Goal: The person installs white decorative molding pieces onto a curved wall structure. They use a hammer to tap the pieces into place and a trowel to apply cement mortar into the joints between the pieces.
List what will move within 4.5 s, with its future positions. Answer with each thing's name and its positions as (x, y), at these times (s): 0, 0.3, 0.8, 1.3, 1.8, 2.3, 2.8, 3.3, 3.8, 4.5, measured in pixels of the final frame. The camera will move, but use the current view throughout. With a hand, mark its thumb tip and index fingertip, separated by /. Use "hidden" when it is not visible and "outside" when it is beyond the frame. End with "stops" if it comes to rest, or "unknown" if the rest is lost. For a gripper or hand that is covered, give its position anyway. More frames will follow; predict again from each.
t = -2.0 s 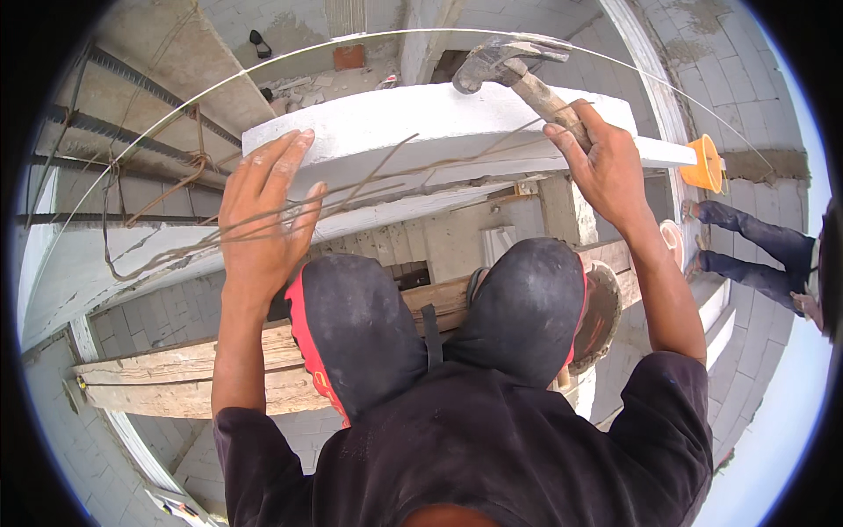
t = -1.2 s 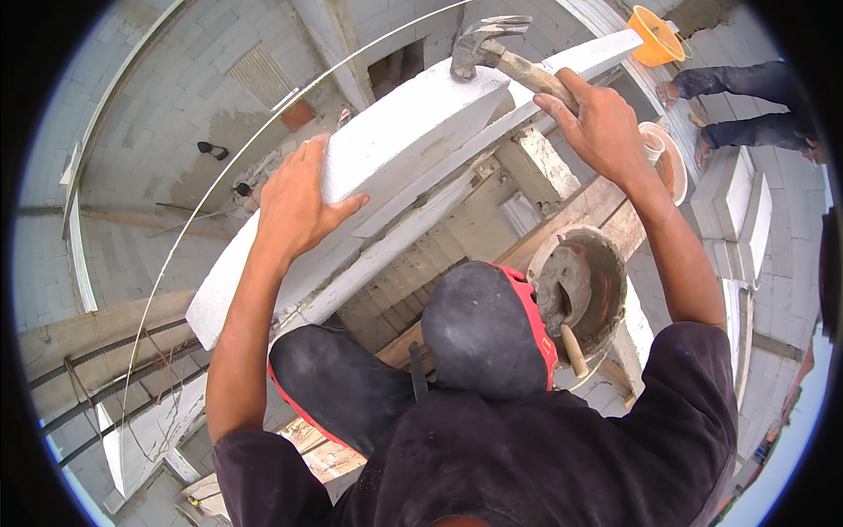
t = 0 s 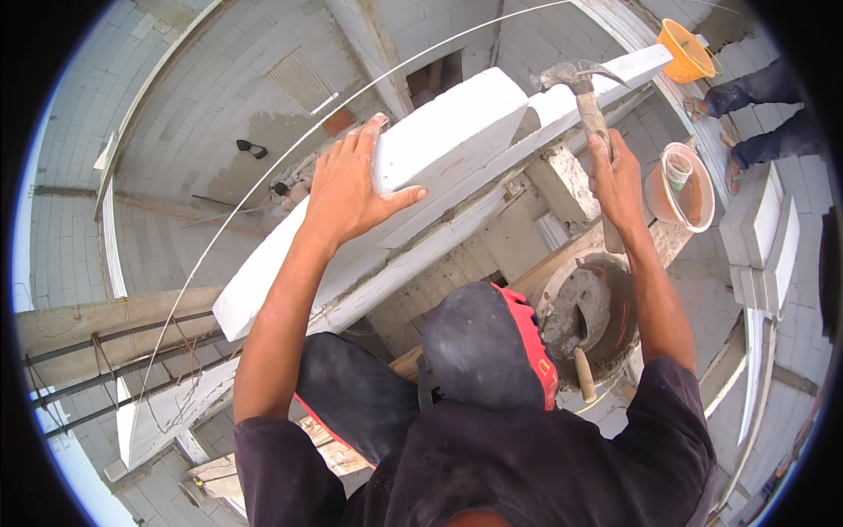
claw hammer with wooden handle: (591, 119) (499, 89) (483, 95) (405, 122) (402, 126) (401, 143) (366, 163) (348, 143) (474, 87) (518, 101)
left hand: (408, 194)/(370, 128) (378, 221)/(338, 167) (384, 214)/(341, 157) (315, 274)/(277, 234) (315, 273)/(278, 235) (314, 274)/(277, 232) (294, 289)/(255, 243) (294, 292)/(256, 247) (355, 245)/(304, 175) (369, 226)/(328, 173)
right hand: (587, 134)/(590, 144) (516, 133)/(540, 123) (479, 149)/(505, 134) (374, 198)/(395, 174) (370, 201)/(389, 175) (374, 212)/(396, 188) (340, 236)/(349, 207) (318, 249)/(331, 217) (452, 166)/(476, 140) (493, 163)/(520, 149)

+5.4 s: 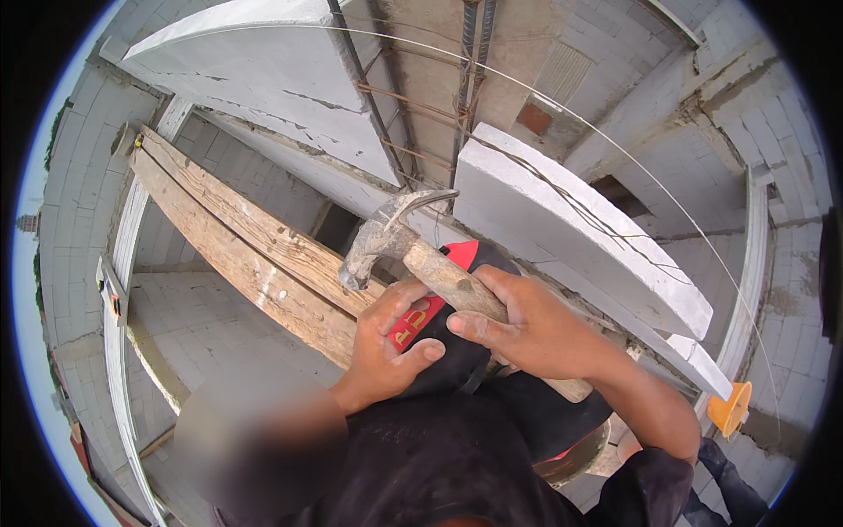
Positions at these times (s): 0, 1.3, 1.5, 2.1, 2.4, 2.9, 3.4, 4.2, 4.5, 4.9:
claw hammer with wooden handle: (435, 267) (290, 277) (290, 277) (290, 277) (290, 277) (290, 277) (290, 277) (290, 277) (290, 277) hidden
mortar bucket with yellow handle: (577, 456) (577, 456) (577, 456) (577, 456) (577, 456) (577, 456) (529, 439) (582, 470) (605, 482) (610, 468)
trowel with wooden handle: (559, 461) (559, 461) (559, 461) (559, 461) (559, 461) (559, 461) (559, 461) (607, 490) (616, 491) (617, 472)
left hand: (443, 345)/(438, 283) (354, 242)/(353, 241) (436, 251)/(422, 224) (462, 379)/(453, 351) (441, 466)/(440, 422) (415, 494)/(425, 458) (416, 477)/(428, 445) (437, 449)/(444, 422) (437, 446)/(446, 421) (439, 436)/(449, 411)
right hand: (454, 325)/(471, 305) (564, 368)/(582, 345) (571, 375)/(585, 353) (570, 446)/(570, 431) (513, 478)/(523, 464) (532, 497)/(554, 487) (478, 453)/(480, 457) (589, 492)/(576, 502) (609, 497)/(595, 506) (605, 470)/(595, 479)

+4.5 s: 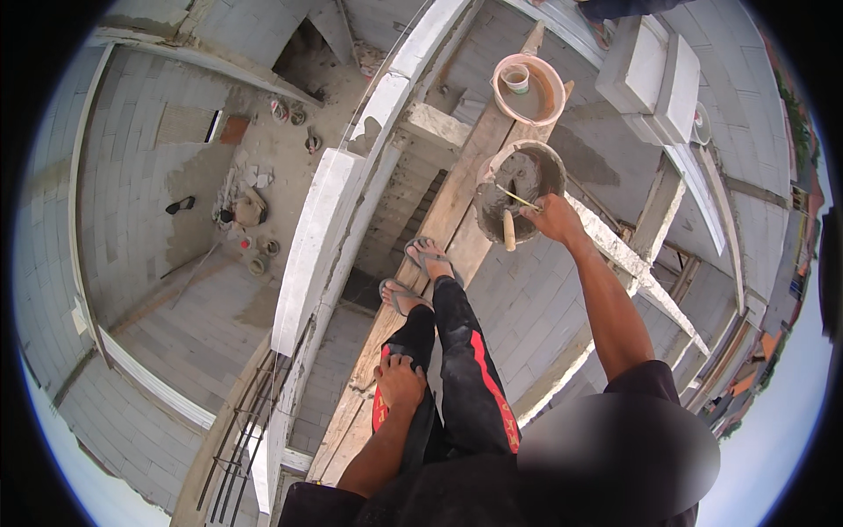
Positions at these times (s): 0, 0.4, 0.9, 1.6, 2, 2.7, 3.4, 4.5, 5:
mortar bucket with yellow handle: (519, 191) (520, 162) stops
trowel with wooden handle: (508, 215) (516, 168) (518, 181) (518, 181) (517, 181) (525, 146) (535, 164) (531, 184) (542, 179)
left hand: (418, 369)/(409, 360) (412, 369)/(402, 360) (402, 359)/(393, 351) (427, 283)/(414, 279) (443, 232)/(436, 216) (432, 219)/(430, 190) (420, 225)/(421, 198) (425, 227)/(425, 202) (418, 229)/(415, 204)
right hand: (521, 212)/(536, 213) (505, 192)/(519, 191) (497, 263)/(499, 258) (574, 145)/(572, 145) (519, 199)/(532, 194) (553, 152)/(557, 149) (551, 179)/(560, 184) (533, 216)/(540, 215) (543, 215)/(551, 216)

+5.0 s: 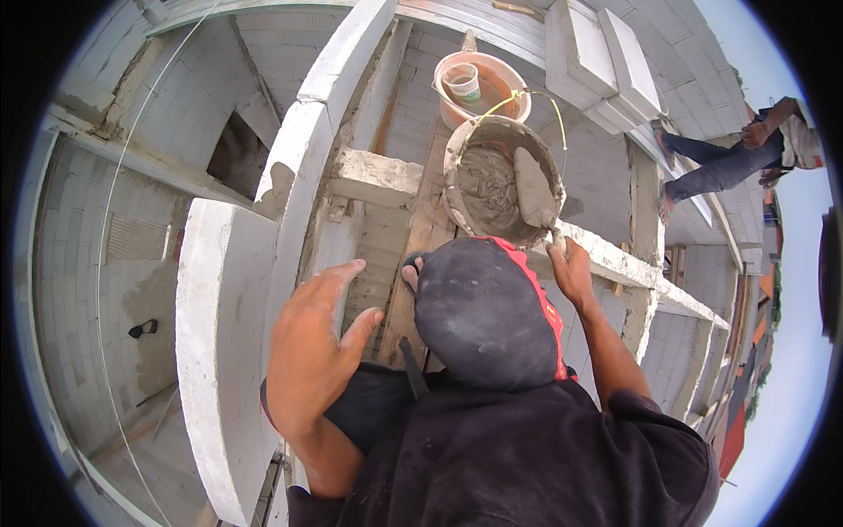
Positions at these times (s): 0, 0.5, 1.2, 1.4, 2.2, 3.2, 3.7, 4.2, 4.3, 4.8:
trowel with wooden handle: (539, 200) (500, 176) (300, 164) (307, 127) (340, 76) (347, 218) (346, 91) (336, 113) (335, 104) (405, 96)
left hand: (374, 315)/(358, 265) (357, 314)/(335, 270) (285, 427)/(257, 420) (288, 410)/(256, 401) (292, 399)/(257, 391) (294, 406)/(259, 397) (293, 401)/(255, 391) (292, 400)/(253, 390) (294, 396)/(254, 384) (325, 383)/(291, 361)
right hand: (554, 249)/(562, 248) (512, 227)/(514, 240) (301, 184)/(303, 202) (309, 142)/(310, 160) (357, 118)/(370, 106) (399, 246)/(379, 221) (386, 127)/(379, 102) (367, 159)/(368, 130) (366, 145)/(367, 118) (421, 154)/(424, 140)

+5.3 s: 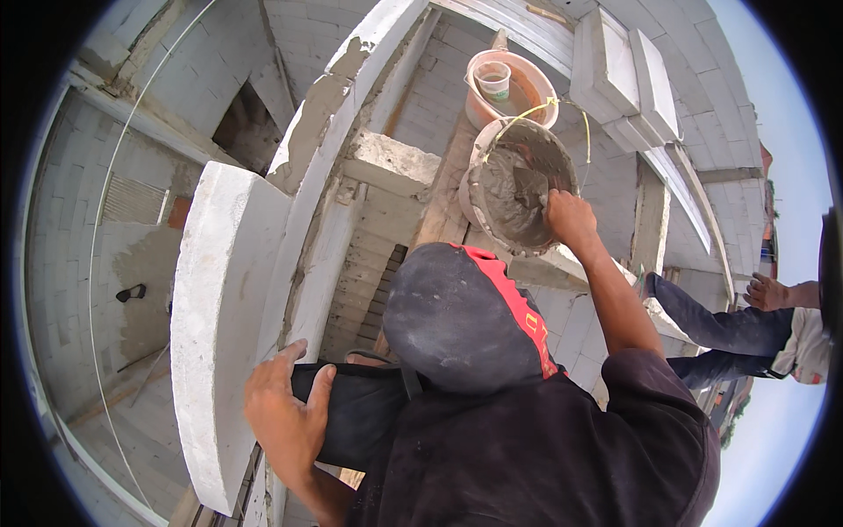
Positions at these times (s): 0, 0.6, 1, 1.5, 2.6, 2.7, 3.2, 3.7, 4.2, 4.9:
trowel with wooden handle: (533, 187) (542, 198) (415, 39) (362, 52) (413, 34) (410, 28) (420, 13) (361, 84) (417, 37) (373, 41)
left hand: (328, 372)/(299, 350) (324, 366)/(297, 345) (306, 380)/(281, 366) (305, 388)/(278, 380) (310, 363)/(283, 354) (310, 362)/(283, 353) (309, 362)/(281, 350) (312, 358)/(281, 344) (310, 379)/(280, 365) (312, 376)/(282, 362)
right hand: (547, 210)/(554, 202) (556, 247)/(561, 241) (415, 83)/(414, 89) (364, 50)/(361, 60) (408, 67)/(416, 64) (428, 49)/(434, 44) (434, 12)/(439, 26) (385, 93)/(394, 109) (415, 53)/(410, 61) (376, 81)/(386, 65)

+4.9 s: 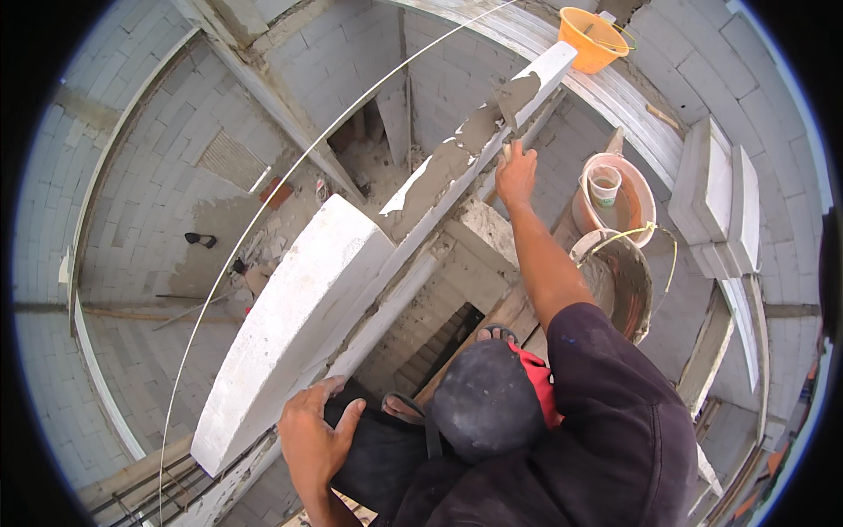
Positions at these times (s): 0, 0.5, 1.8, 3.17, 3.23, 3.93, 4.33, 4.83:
trowel with wooden handle: (508, 116) (513, 148) (642, 287) (417, 248) (412, 250) (408, 290) (408, 247) (434, 264)
left hand: (360, 406)/(339, 383) (363, 405)/(341, 383) (366, 397)/(347, 377) outside outside outside stops
right hand: (502, 156)/(515, 144) (513, 194)/(523, 182) (676, 325)/(676, 314) (458, 310)/(468, 296) (449, 314)/(459, 297) (438, 361)/(446, 330) (445, 306)/(446, 283) (437, 334)/(450, 307)

